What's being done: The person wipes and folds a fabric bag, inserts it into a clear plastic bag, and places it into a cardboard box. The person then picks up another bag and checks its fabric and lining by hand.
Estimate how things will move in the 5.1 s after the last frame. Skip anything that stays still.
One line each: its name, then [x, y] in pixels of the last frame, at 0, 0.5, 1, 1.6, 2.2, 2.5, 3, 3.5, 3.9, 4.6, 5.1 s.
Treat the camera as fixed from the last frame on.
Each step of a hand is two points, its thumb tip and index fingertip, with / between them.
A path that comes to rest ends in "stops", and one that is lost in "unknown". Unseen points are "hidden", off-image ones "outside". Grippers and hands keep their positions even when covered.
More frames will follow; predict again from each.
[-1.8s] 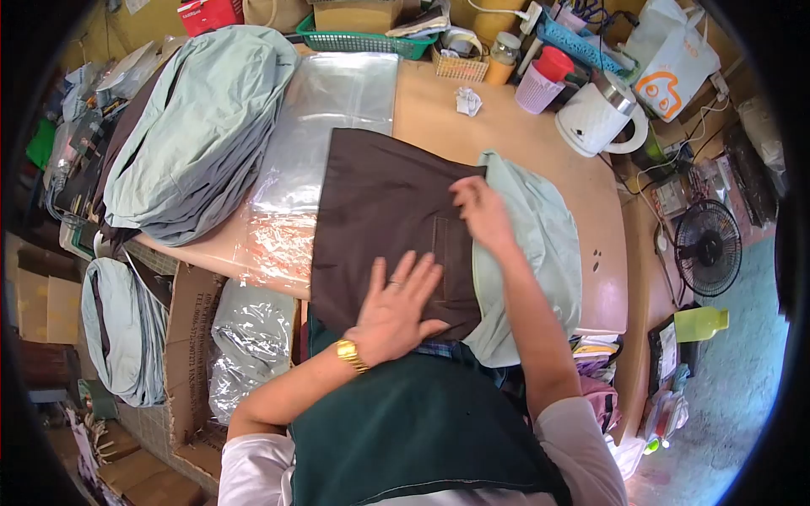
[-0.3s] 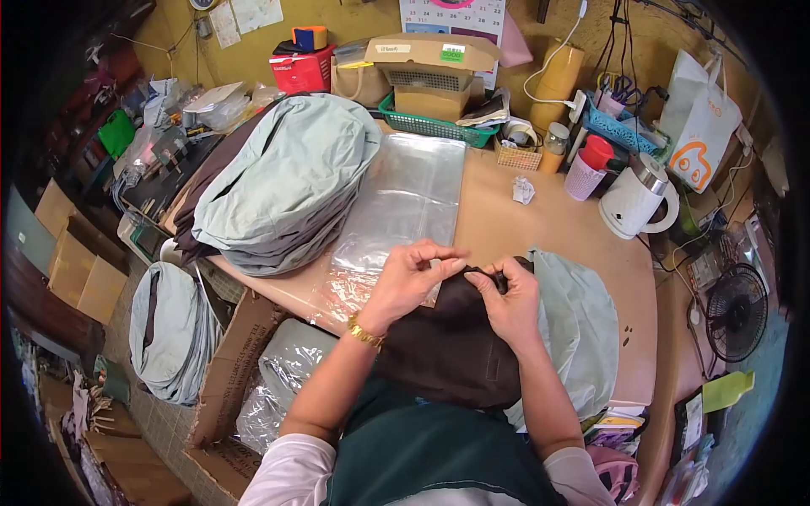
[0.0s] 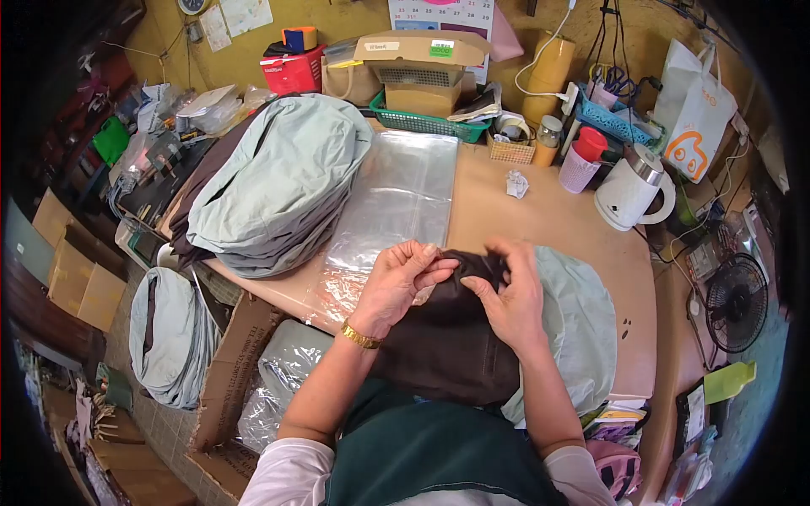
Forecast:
brown and pale green fabric bag: [487, 342] [487, 346] [487, 337] [480, 334] [485, 332] [492, 325] [491, 333] [488, 327] [488, 324] [488, 330] [489, 331]
small black thread snips: [499, 271] [466, 258] [504, 257] [505, 242] [509, 256] [531, 247] [506, 262] [526, 251] [538, 244] [531, 247] [523, 233]
left hand: [431, 246]/[440, 255] [433, 243]/[441, 257] [387, 236]/[405, 242] [458, 258]/[452, 240] [465, 258]/[463, 248] [370, 220]/[376, 231] [469, 241]/[472, 218] [446, 268]/[445, 258] [406, 238]/[412, 246] [450, 249]/[452, 254] [436, 249]/[444, 263]
right hand: [473, 271]/[490, 263] [472, 270]/[481, 262] [475, 252]/[485, 253] [479, 233]/[491, 249] [478, 248]/[493, 262] [503, 238]/[514, 258] [477, 255]/[494, 270] [497, 243]/[512, 262] [510, 235]/[526, 258] [504, 236]/[520, 259] [506, 228]/[516, 232]

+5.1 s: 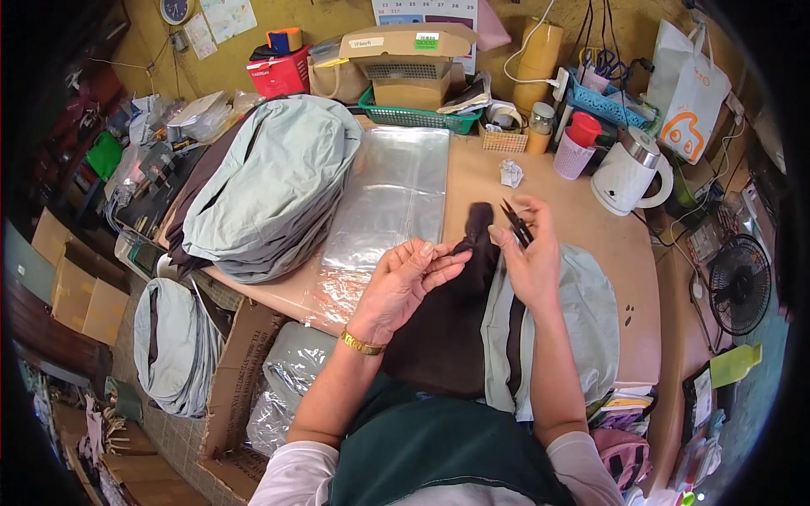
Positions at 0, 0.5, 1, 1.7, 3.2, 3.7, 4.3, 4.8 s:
small black thread snips: [516, 224] [469, 254] [506, 217] [533, 226] [456, 247] [512, 220] [542, 219] [529, 230]
left hand: [427, 245]/[437, 259] [427, 241]/[433, 261] [412, 256]/[421, 275] [438, 233]/[435, 240] [427, 242]/[430, 258] [350, 221]/[368, 225] [337, 228]/[346, 235] [465, 248]/[467, 250]
right hand: [499, 220]/[510, 223] [475, 266]/[484, 262] [473, 225]/[480, 227] [496, 222]/[509, 235] [460, 254]/[479, 256] [478, 220]/[483, 226] [511, 207]/[513, 215] [495, 222]/[507, 239]

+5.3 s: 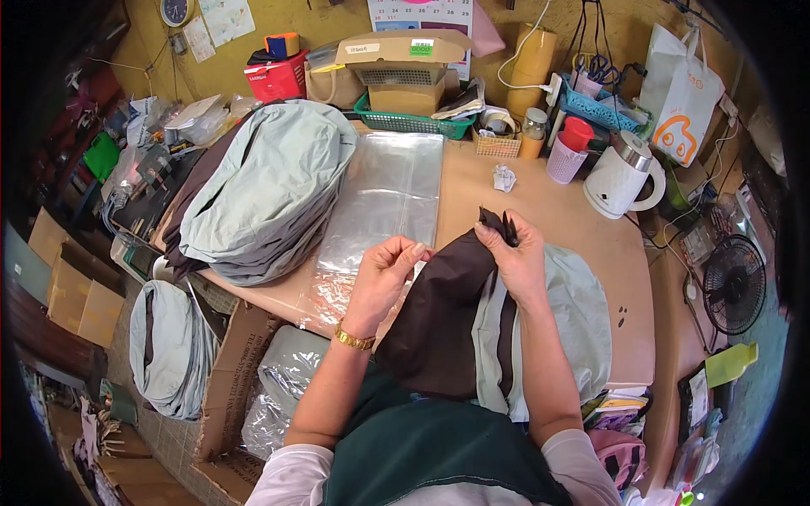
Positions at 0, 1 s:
small black thread snips: [509, 230] [453, 257]
left hand: [419, 247]/[425, 257] [400, 257]/[402, 273]
right hand: [476, 226]/[488, 240] [445, 261]/[463, 243]

